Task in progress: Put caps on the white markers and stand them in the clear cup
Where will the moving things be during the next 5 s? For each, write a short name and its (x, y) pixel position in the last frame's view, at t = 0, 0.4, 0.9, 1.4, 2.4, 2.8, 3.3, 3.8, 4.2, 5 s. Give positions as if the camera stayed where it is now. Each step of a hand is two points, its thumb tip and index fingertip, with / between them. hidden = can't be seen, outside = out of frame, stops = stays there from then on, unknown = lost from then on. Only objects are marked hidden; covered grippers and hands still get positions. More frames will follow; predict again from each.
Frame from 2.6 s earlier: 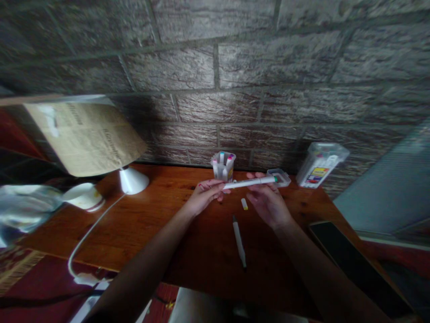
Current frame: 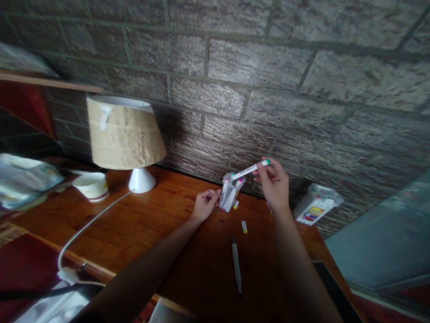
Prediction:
white marker with green ends: (251, 170) (235, 183) (231, 190) stops
white marker: (236, 266) (236, 266) (236, 266) (236, 266) (243, 231) (232, 218) (231, 219) (235, 223) (234, 224) (236, 220)
white cap with yellow end: (244, 227) (244, 227) (244, 227) (244, 227) (245, 228) (245, 228) (249, 211) (258, 209) (252, 212) (250, 208)
left hand: (223, 190)/(219, 200) (222, 192)/(219, 191) (232, 207)/(227, 193) (231, 207)/(226, 194) (244, 220)/(242, 232) (241, 213)/(240, 214) (242, 217)/(238, 220) (244, 228)/(238, 226) (244, 230)/(239, 227) (244, 223)/(242, 225)
right hand: (260, 165)/(263, 159) (236, 173)/(236, 170) (234, 177)/(230, 179) (245, 189)/(246, 195) (246, 216)/(249, 209) (244, 222)/(248, 216) (253, 213)/(250, 211) (263, 206)/(258, 207) (255, 209)/(252, 206) (249, 214)/(246, 213)

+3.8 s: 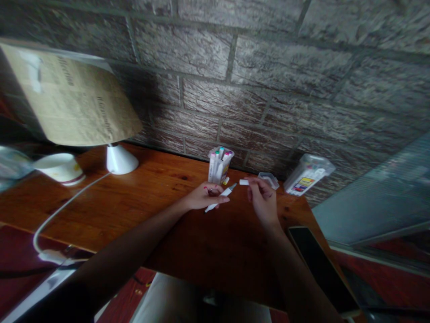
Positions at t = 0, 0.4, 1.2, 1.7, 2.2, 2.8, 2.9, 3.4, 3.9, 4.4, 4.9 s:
white marker: (221, 197) (220, 199) (221, 195) (221, 197) (228, 191) (229, 195) (234, 195) (241, 196) (246, 203) stops
white cap with yellow end: (244, 182) (237, 185) (236, 181) (236, 183) (240, 178) (239, 178) (245, 179) (250, 179) (257, 188) stops
right hand: (249, 179)/(244, 180) (241, 182)/(238, 180) (233, 187)/(231, 187) (231, 190)/(230, 191) (234, 187)/(233, 186) (231, 189)/(232, 179) (234, 186)/(233, 181) (255, 175)/(237, 182) (261, 175)/(250, 194) (260, 179)/(253, 197) (260, 179)/(254, 197)

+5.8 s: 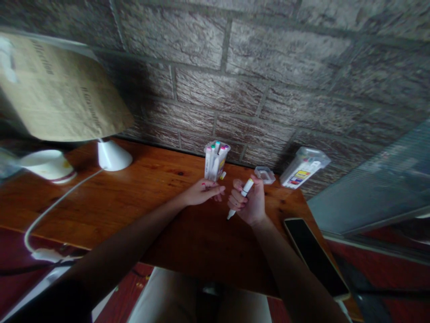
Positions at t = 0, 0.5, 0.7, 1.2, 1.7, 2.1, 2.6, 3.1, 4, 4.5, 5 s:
white marker: (239, 200) (240, 200) (241, 197) (237, 195) (231, 196) (229, 194) (226, 192) (224, 191) (239, 190) (242, 192) (247, 196)
white cap with yellow end: (249, 185) (253, 184) (251, 182) (241, 176) (237, 175) (236, 174) (236, 173) (233, 172) (246, 170) (248, 171) (257, 181)
left hand: (225, 189)/(224, 196) (225, 189)/(224, 196) (225, 189)/(224, 195) (225, 189)/(224, 196) (226, 195)/(229, 198) (227, 203)/(232, 196) (224, 200)/(226, 194) (224, 197)/(226, 192) (225, 190)/(227, 193) stops
right hand: (250, 174)/(244, 191) (255, 173)/(248, 191) (256, 170)/(246, 188) (243, 170)/(232, 170) (237, 174)/(230, 174) (235, 176)/(231, 174) (237, 176)/(232, 172) (231, 183)/(238, 163) (236, 176)/(238, 167) (258, 166)/(242, 182) (261, 169)/(256, 193)

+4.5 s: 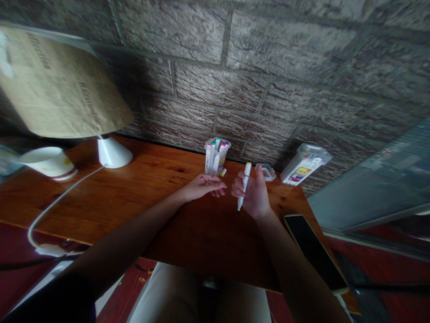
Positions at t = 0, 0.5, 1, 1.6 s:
white cap with yellow end: (248, 169) (257, 178) (258, 180) (245, 172)
right hand: (258, 163)/(242, 180) (261, 166)/(256, 191) (262, 167)/(256, 191) (245, 166)/(236, 180)

